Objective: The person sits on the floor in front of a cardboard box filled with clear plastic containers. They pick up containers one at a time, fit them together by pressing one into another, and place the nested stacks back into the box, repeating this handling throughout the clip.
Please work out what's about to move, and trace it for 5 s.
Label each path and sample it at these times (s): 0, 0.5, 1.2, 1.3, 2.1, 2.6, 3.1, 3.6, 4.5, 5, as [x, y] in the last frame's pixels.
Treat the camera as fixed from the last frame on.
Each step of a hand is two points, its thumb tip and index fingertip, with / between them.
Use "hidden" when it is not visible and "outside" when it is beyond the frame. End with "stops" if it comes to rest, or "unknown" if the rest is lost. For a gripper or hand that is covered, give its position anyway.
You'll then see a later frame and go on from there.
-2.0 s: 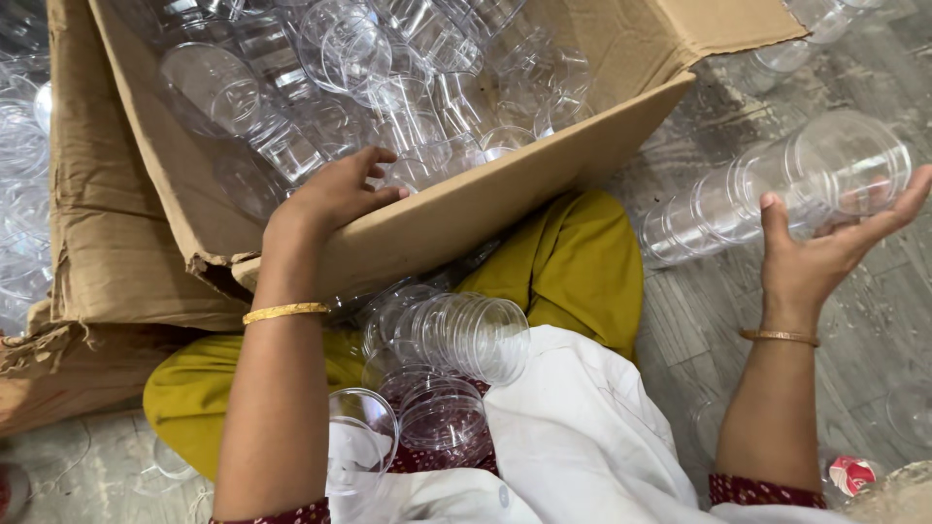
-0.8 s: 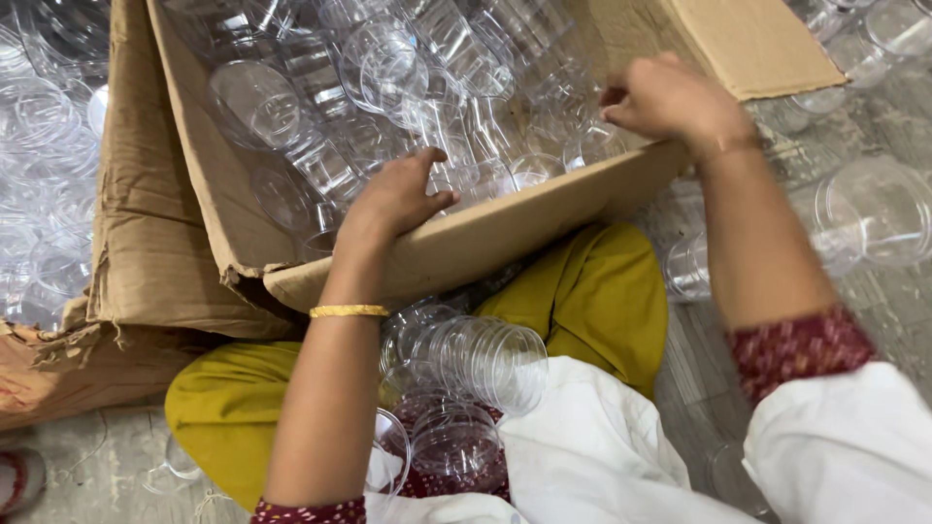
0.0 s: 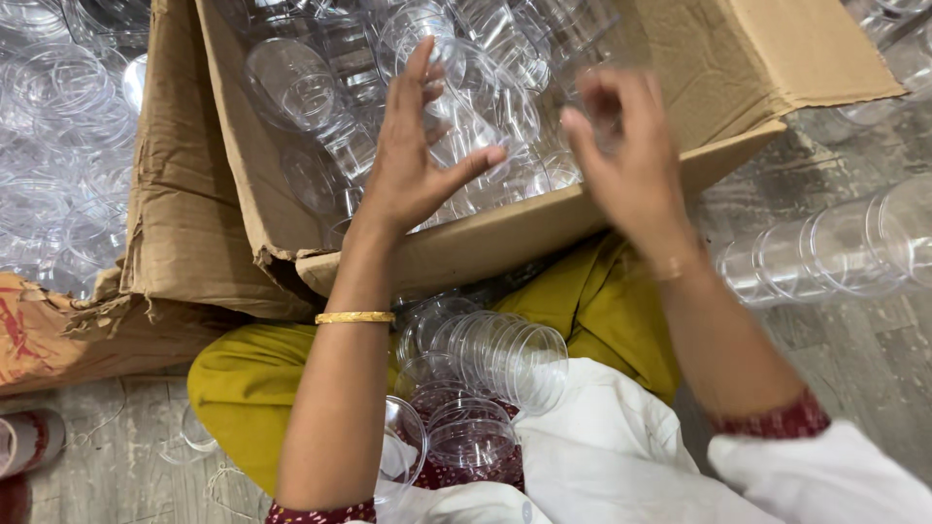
clear plastic container: [473, 109] [470, 211] [438, 163] [423, 163] [396, 181] [430, 172] [406, 183] outside outside outside
clear round lid: [533, 367] [533, 326] [565, 151] [510, 165] [451, 183] [454, 167] [431, 159] outside outside outside
left hand: [508, 162]/[429, 37] [491, 272]/[435, 141] [474, 222]/[458, 72] [452, 228]/[441, 89] [419, 252]/[411, 119] [413, 171]/[397, 79] [344, 134]/[374, 96] [478, 239]/[464, 171] [463, 208]/[454, 170] [462, 208]/[453, 172]
right hand: [565, 123]/[582, 94] [579, 322]/[576, 298] [542, 253]/[582, 59] [505, 267]/[521, 80] [451, 270]/[446, 125] [446, 229]/[471, 112] [408, 252]/[432, 144] [896, 342]/outside outside outside

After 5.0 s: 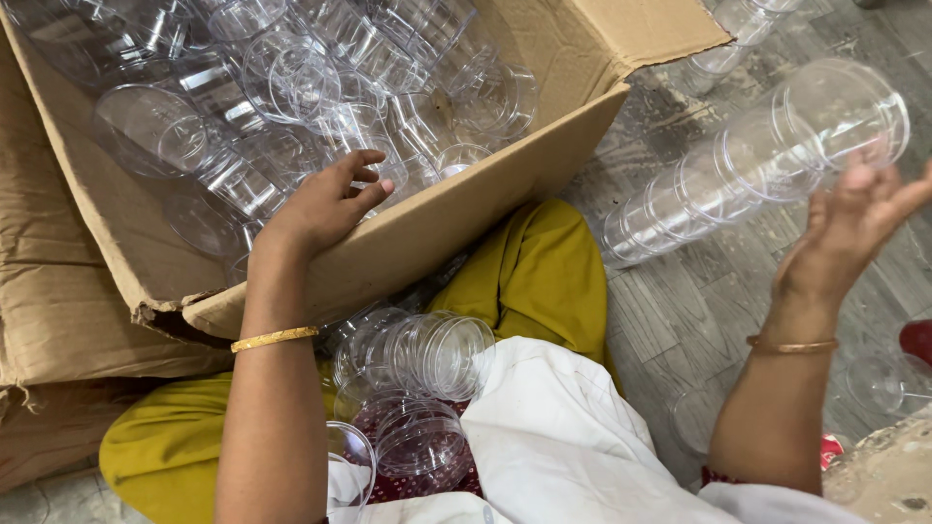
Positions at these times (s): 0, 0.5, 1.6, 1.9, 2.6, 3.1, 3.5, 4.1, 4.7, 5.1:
tall stack of clear containers: [696, 189] [703, 183] outside [732, 5] stops
clear plastic container: hidden hidden [391, 131] [391, 131] [379, 139] [257, 88] [293, 145] [307, 148] [323, 149] [575, 182]
clear round lid: [460, 357] [460, 357] [460, 357] [460, 357] [460, 357] [448, 351] [455, 168] [367, 137] [370, 141] [615, 175]
left hand: [389, 184]/[377, 156] [395, 175]/[383, 150] [438, 106]/[426, 91] [412, 154]/[399, 134] [368, 172]/[349, 125] [152, 110]/[195, 44] [225, 137]/[237, 94] [252, 133]/[271, 103] [269, 143]/[276, 101] [349, 164]/[337, 120]
right hand: [836, 191]/outside [603, 236]/[644, 242] [679, 61]/[698, 59] [655, 93]/[652, 88] [454, 337]/[439, 293] [434, 401]/[407, 307] [382, 237]/[394, 90] [322, 194]/[290, 72] [319, 201]/[297, 81] [566, 218]/[588, 124]

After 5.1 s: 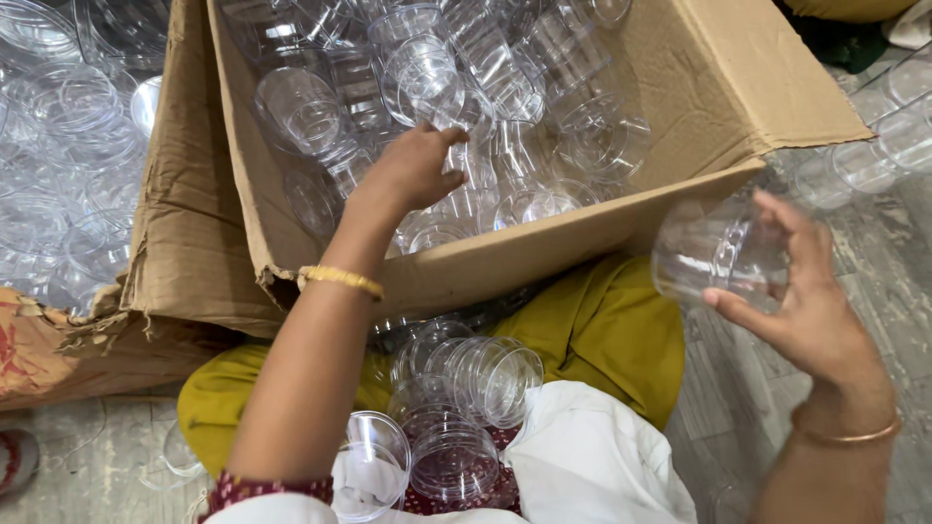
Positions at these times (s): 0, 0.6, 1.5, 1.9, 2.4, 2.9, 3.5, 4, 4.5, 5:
clear plastic container: [714, 255] [701, 294] [708, 316] [711, 326] stops
clear round lid: [750, 255] [706, 291] [710, 312] [712, 326] stops
clear plastic container: [463, 175] [464, 169] [412, 168] [427, 175] [434, 179] [434, 184] [438, 190] [444, 184] [443, 192] [738, 244]
clear round lid: [511, 384] [511, 384] [577, 186] [466, 166] [467, 172] [465, 179] [469, 185] [476, 177] [473, 185] [791, 252]
left hand: [467, 179]/[464, 133] [452, 206]/[467, 153] [355, 121]/[399, 100] [387, 149]/[404, 117] [406, 148]/[419, 134] [408, 154]/[417, 128] [415, 154]/[431, 146] [474, 221]/[447, 123] [475, 232]/[454, 136] [505, 211]/[494, 154]
right hand: [709, 297]/[759, 199] [673, 273]/[713, 241] [628, 191]/[644, 140] [468, 217]/[495, 115] [458, 233]/[478, 106] [461, 238]/[478, 112] [465, 242]/[481, 118] [489, 219]/[479, 119] [486, 234]/[474, 122] [732, 308]/[810, 183]

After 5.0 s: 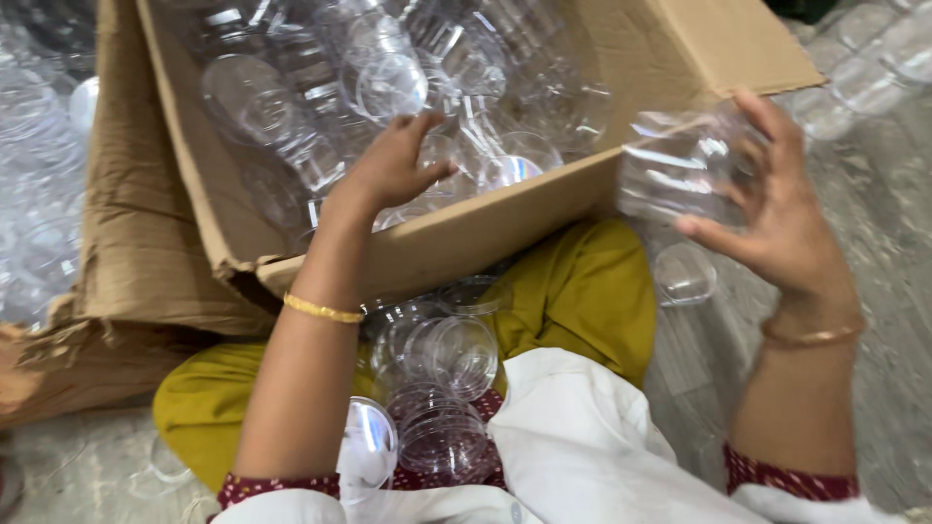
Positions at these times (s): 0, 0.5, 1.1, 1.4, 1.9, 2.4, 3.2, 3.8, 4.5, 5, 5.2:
clear plastic container: [677, 164] [693, 259] stops
clear round lid: [724, 163] [707, 252] [721, 252] [721, 252] [721, 252] hidden hidden hidden hidden hidden hidden
clear plastic container: hidden [447, 165] [457, 119] [436, 122] [432, 116] [433, 141] [425, 134] [413, 145] [414, 146] [409, 154] [411, 156]
clear round lid: [473, 295] [473, 295] [473, 295] [476, 288] [471, 119] [489, 112] [468, 129] [466, 137] [463, 136] [455, 145] [455, 146]
left hand: [461, 168]/[445, 110] [432, 195]/[422, 180] [450, 103]/[422, 121] [444, 121]/[389, 56] [462, 169]/[411, 61] [475, 202]/[428, 71] [476, 201]/[419, 71] [440, 175]/[417, 87] [441, 168]/[415, 89] [418, 142]/[414, 100] [418, 143]/[413, 106]
right hand: [681, 235]/[745, 99] [683, 282]/[720, 216] [580, 282]/[576, 243] [510, 291]/[491, 274] [450, 142]/[474, 95] [477, 179]/[459, 43] [461, 188]/[434, 71] [467, 199]/[443, 77] [470, 201]/[446, 79] [471, 205]/[436, 90] [472, 205]/[436, 88]

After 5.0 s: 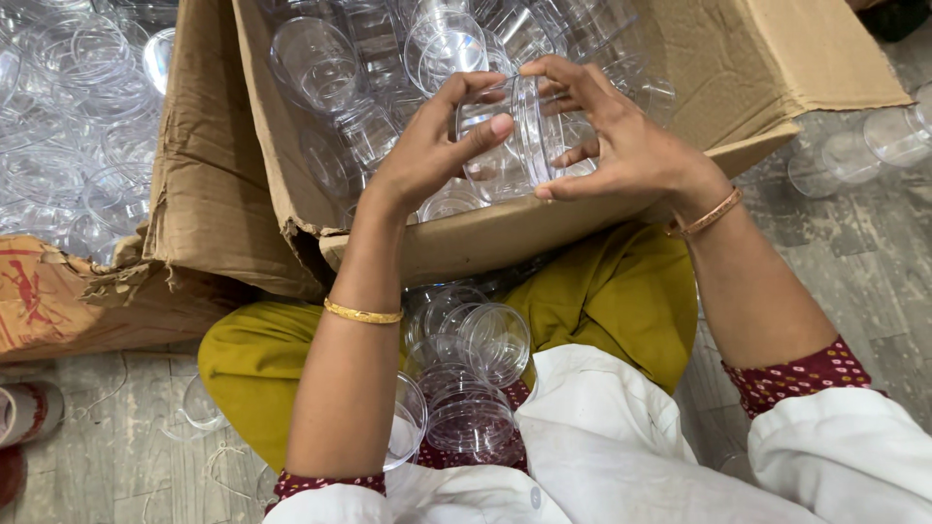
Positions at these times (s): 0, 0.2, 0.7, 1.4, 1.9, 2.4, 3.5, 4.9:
clear plastic container: [498, 138] [498, 141] [500, 138] [729, 162] [784, 281] stops
clear round lid: [533, 134] [533, 137] [533, 132] [796, 167] [803, 279] stops
clear plastic container: hidden hidden hidden hidden hidden hidden [463, 69] [490, 127]
clear round lid: hidden hidden [497, 348] [497, 348] [497, 348] [497, 348] [497, 348] [530, 129]
left hand: [503, 127]/[496, 83] [502, 128]/[493, 89] [522, 160]/[499, 79] [515, 122]/[489, 61] [526, 170]/[516, 138] [519, 168]/[509, 139] [460, 82]/[375, 2] [454, 77]/[478, 68]
right hand: [545, 200]/[528, 74] [546, 199]/[528, 72] [543, 198]/[521, 64] [708, 235]/[823, 113] [758, 304]/[821, 250] [758, 266]/[829, 215] [563, 201]/[558, 205] [504, 191]/[528, 62]

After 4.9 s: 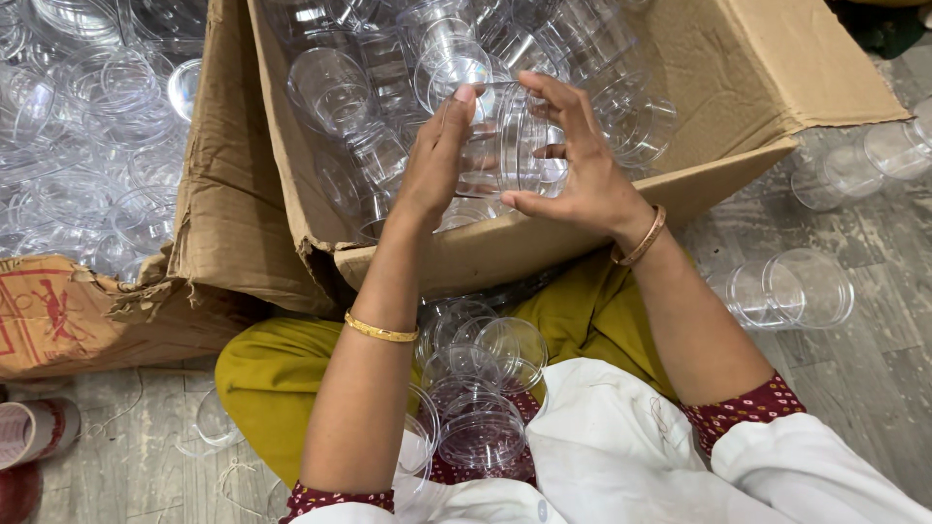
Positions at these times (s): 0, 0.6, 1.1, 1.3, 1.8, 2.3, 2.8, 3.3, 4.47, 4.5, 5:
clear plastic container: [492, 141] [495, 143] [876, 250] [851, 279] [852, 273] [870, 267] stops
clear round lid: [532, 143] [530, 142] [899, 245] [867, 274] [866, 268] [883, 265] stops
clear plastic container: hidden hidden hidden hidden hidden hidden [497, 99] [465, 74] [477, 111] [473, 111] [488, 126]
clear round lid: hidden hidden [568, 144] [568, 144] [568, 144] [568, 144] [553, 124] [548, 112] [516, 103] [513, 104] [532, 123]
left hand: [457, 94]/[480, 85] [465, 99]/[481, 95] [467, 106]/[485, 104] [477, 103]/[496, 108] [475, 95]/[501, 103] [466, 90]/[487, 99] [479, 89]/[481, 103] [480, 90]/[401, 26] [453, 79]/[440, 52] [452, 79]/[434, 51] [468, 93]/[463, 74]
right hand: [507, 204]/[528, 78] [505, 204]/[522, 77] [827, 270]/[923, 207] [808, 300]/[898, 236] [806, 290]/[917, 232] [799, 198]/[866, 156] [565, 176]/[558, 168] [552, 126]/[556, 108] [510, 153]/[521, 100] [509, 152]/[519, 105] [507, 176]/[528, 64]

